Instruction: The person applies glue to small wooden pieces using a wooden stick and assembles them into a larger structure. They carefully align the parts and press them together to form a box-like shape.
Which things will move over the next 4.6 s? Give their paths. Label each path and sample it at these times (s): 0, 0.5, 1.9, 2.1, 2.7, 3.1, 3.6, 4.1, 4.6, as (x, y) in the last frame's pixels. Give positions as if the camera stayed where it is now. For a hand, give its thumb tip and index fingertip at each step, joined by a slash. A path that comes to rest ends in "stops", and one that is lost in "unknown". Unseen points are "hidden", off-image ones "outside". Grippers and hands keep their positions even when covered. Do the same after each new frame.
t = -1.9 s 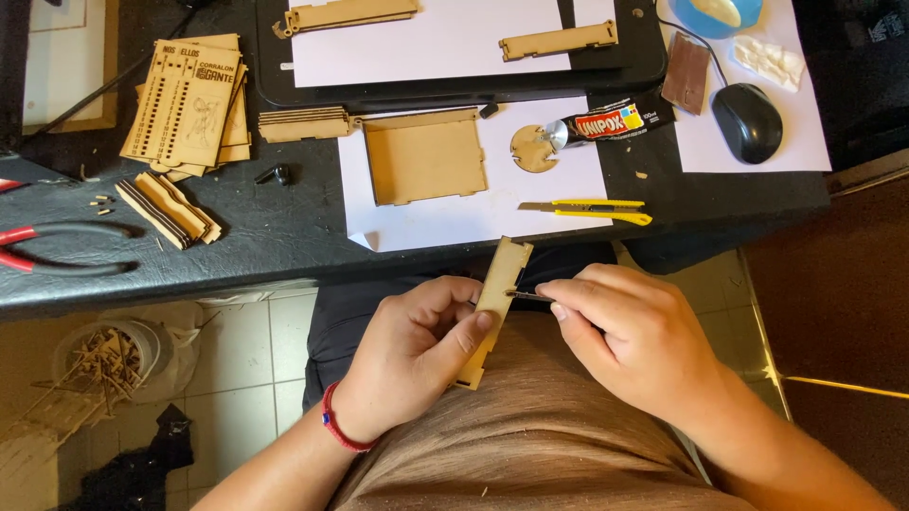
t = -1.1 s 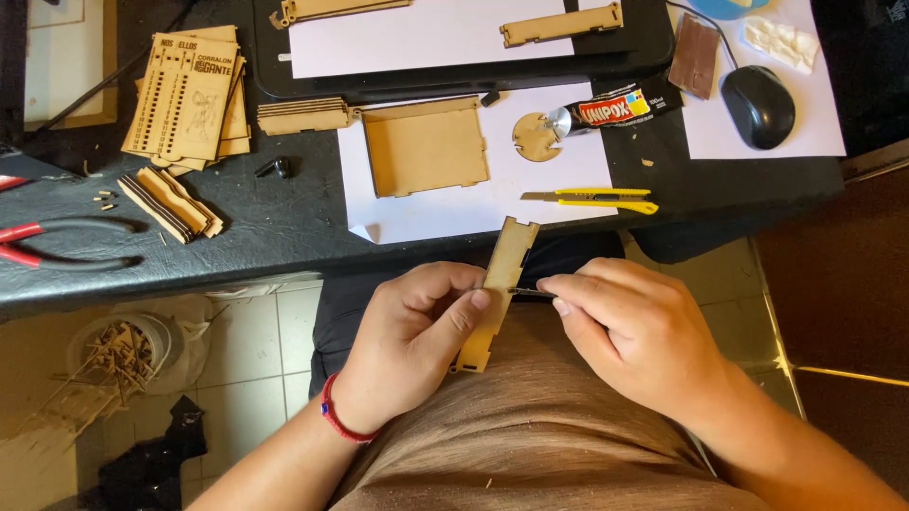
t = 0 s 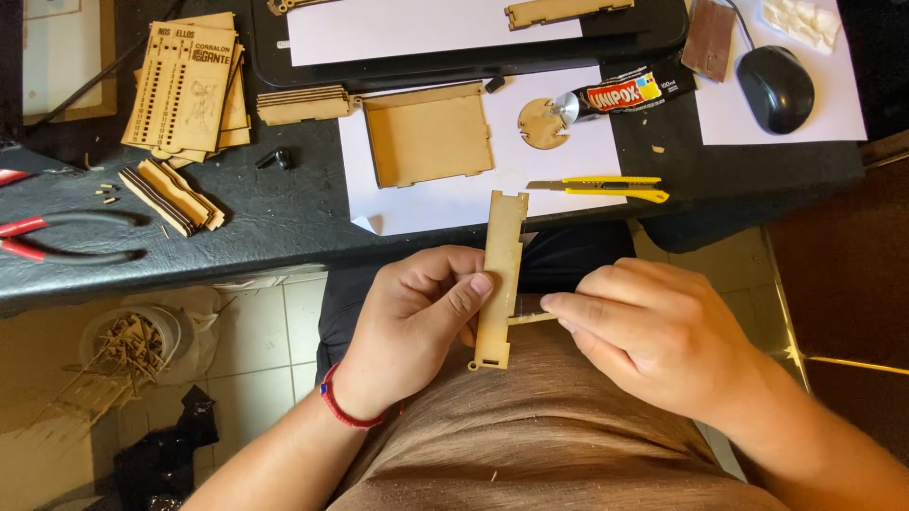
long notched wooden panel: (500, 280) (502, 283) (504, 280) (502, 277) (505, 279) (506, 280) (501, 272) (492, 259) (493, 258)
thin wooden glue stick: (551, 315) (558, 303) (554, 302) (555, 307) (559, 271) (554, 291) (552, 330) (542, 325) (548, 330)
left hand: (487, 280)/(501, 283) (490, 281)/(502, 286) (493, 282)/(503, 285) (492, 281)/(502, 284) (493, 283)/(504, 283) (493, 284)/(506, 283) (489, 275)/(500, 278) (481, 258)/(486, 278) (482, 258)/(487, 277)
right hand: (566, 308)/(549, 301) (575, 298)/(559, 292) (567, 299)/(548, 289) (569, 303)/(551, 296) (574, 269)/(555, 259) (565, 290)/(550, 280) (561, 327)/(543, 319) (551, 319)/(539, 312) (557, 329)/(545, 323)

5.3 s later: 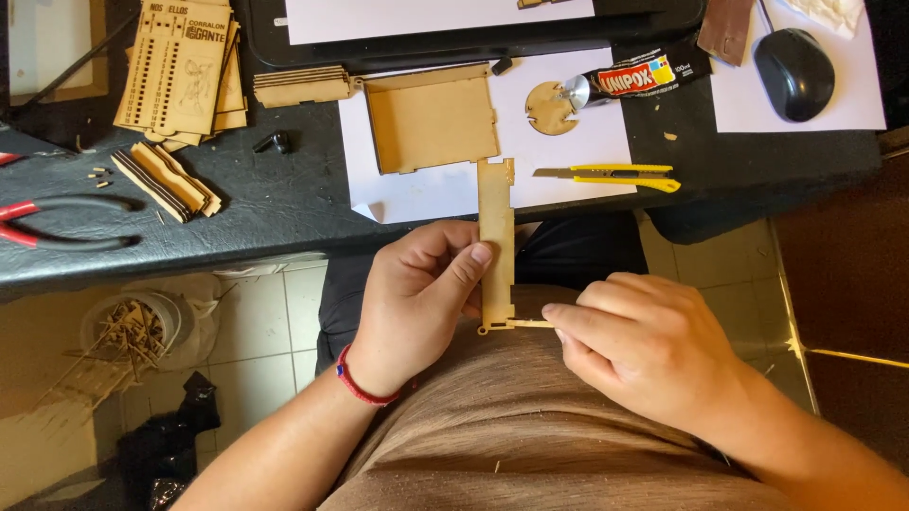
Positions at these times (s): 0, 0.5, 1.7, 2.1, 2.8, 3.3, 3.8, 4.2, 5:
long notched wooden panel: (497, 244) (501, 250) (502, 250) (503, 251) (505, 252) (503, 255) (493, 257) (497, 259) (503, 263)
right hand: (562, 316)/(553, 318) (563, 328)/(562, 335) (558, 314)/(544, 315) (558, 318)/(545, 318) (557, 329)/(546, 327) (554, 326)/(544, 325) (550, 322)/(541, 319) (554, 317)/(543, 312) (556, 308)/(545, 307)

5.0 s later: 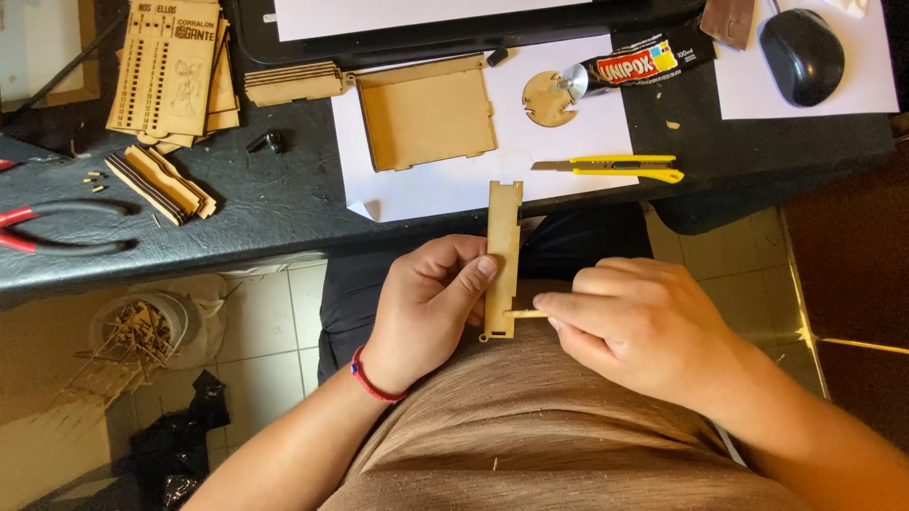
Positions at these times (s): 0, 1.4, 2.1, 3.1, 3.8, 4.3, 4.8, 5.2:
long notched wooden panel: (501, 260) (503, 273) (501, 268) (504, 273) (517, 294) (518, 293) (513, 288) (502, 279)
thin wooden glue stick: (547, 314) (530, 324) (529, 311) (555, 304) (567, 261) (579, 246) (573, 250) (559, 245)
left hand: (492, 260)/(497, 271) (492, 263)/(510, 268) (487, 260)/(506, 265) (493, 264)/(509, 270) (509, 287)/(525, 289) (511, 285)/(527, 289) (504, 279)/(519, 287) (497, 273)/(507, 280)
right hand: (556, 305)/(545, 305) (529, 320)/(510, 315) (529, 309)/(509, 307) (563, 298)/(546, 287) (570, 258)/(551, 251) (585, 237)/(564, 240) (578, 246)/(563, 245) (563, 239)/(545, 239)

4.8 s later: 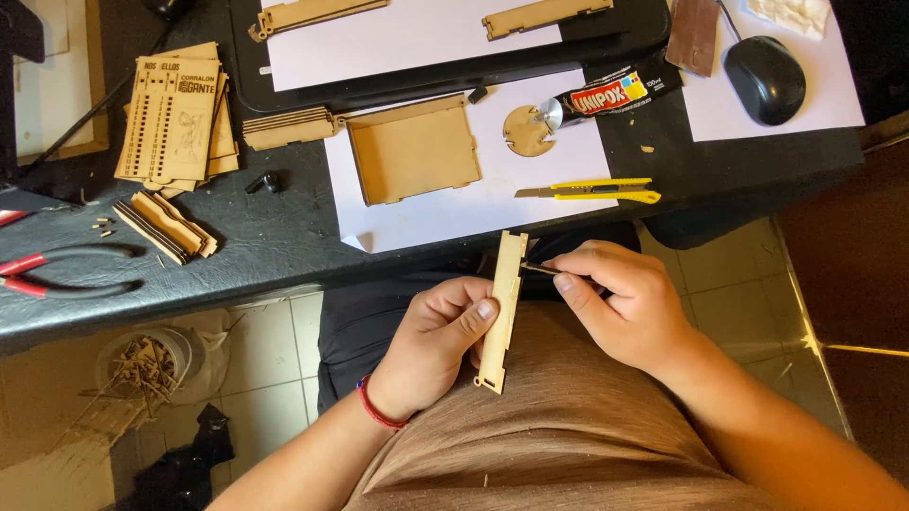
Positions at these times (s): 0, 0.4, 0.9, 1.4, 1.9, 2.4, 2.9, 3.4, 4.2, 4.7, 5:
long notched wooden panel: (503, 311) (492, 302) (499, 308) (508, 337) (517, 364) (530, 379) (529, 384) (533, 366) (541, 373) (531, 371) (527, 370)
thin wooden glue stick: (557, 273) (544, 267) (549, 265) (564, 297) (572, 335) (595, 363) (602, 342) (575, 340) (576, 347) (588, 345) (588, 344)
left hand: (493, 303)/(508, 309) (487, 297)/(497, 303) (491, 302)/(504, 308) (505, 329)/(523, 336) (512, 357)/(521, 375) (525, 373)/(535, 385) (520, 378)/(528, 387) (526, 360)/(532, 375) (534, 365)/(522, 388) (527, 363)/(516, 386) (524, 362)/(518, 383)
right hand: (561, 268)/(546, 268) (548, 262)/(530, 263) (556, 260)/(538, 258) (572, 291)/(555, 286) (581, 332)/(575, 310) (602, 364)/(608, 387) (613, 343)/(611, 352) (580, 343)/(576, 334) (584, 352)/(577, 330) (594, 352)/(587, 327) (592, 350)/(586, 327)

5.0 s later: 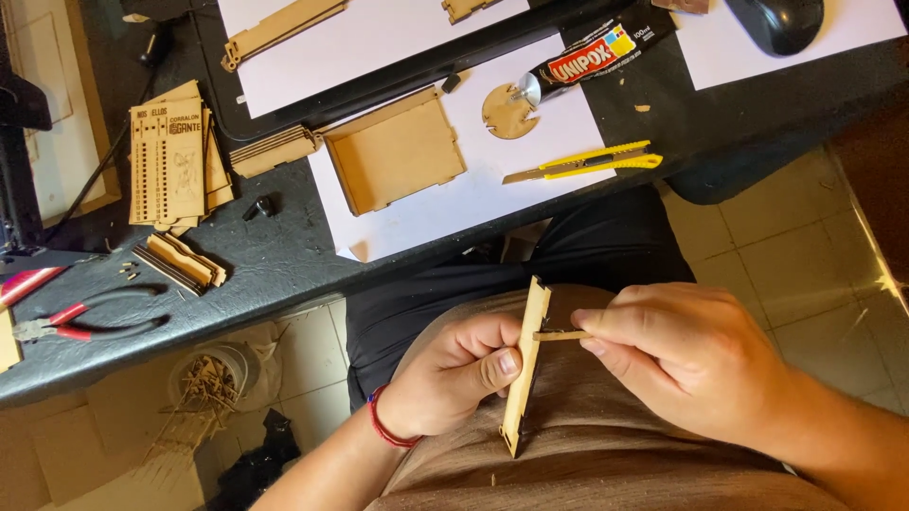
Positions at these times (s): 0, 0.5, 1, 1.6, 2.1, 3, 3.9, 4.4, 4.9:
long notched wooden panel: (525, 366) (518, 350) (518, 357) (519, 358) (521, 356) (492, 303) (502, 305) (497, 303) (468, 289)
thin wooden glue stick: (582, 335) (575, 314) (579, 308) (579, 329) (592, 332) (604, 317) (578, 255) (594, 246) (617, 228)
left hand: (519, 359)/(519, 379) (509, 348)/(523, 358) (512, 350)/(522, 366) (511, 352)/(524, 366) (512, 352)/(519, 365) (478, 309)/(486, 317) (491, 313)/(494, 319) (488, 311)/(490, 316) (462, 302)/(459, 306)
right hand: (588, 340)/(578, 317) (582, 320)/(574, 308) (586, 307)/(578, 291) (593, 334)/(577, 312) (614, 336)/(607, 325) (614, 316)/(602, 303) (587, 261)/(580, 254) (605, 251)/(597, 241) (627, 229)/(619, 223)

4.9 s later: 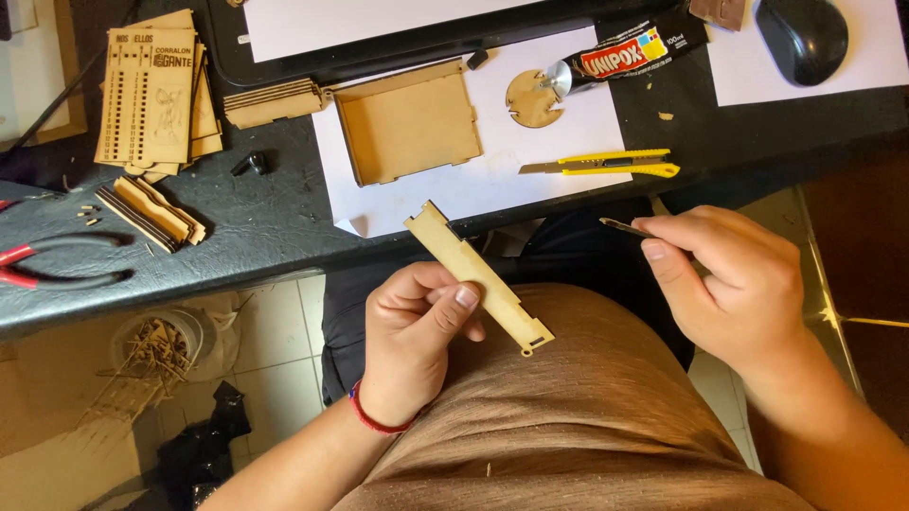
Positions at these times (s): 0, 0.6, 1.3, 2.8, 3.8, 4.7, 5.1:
long notched wooden panel: (479, 278) (466, 272) (445, 267) (395, 231) (417, 258) (415, 194) (386, 59)
thin wooden glue stick: (641, 233) (639, 226) (605, 141) stops
left hand: (472, 291)/(467, 295) (459, 291)/(452, 282) (435, 279)/(427, 271) (398, 226)/(385, 227) (403, 282)/(416, 280) (400, 196)/(400, 199) (364, 40)/(382, 53)
right hand: (650, 235)/(641, 228) (649, 227)/(642, 217) (619, 140)/(602, 132) (605, 166)/(603, 176) (597, 264)/(589, 259) (611, 262)/(599, 256) (609, 265)/(597, 260)

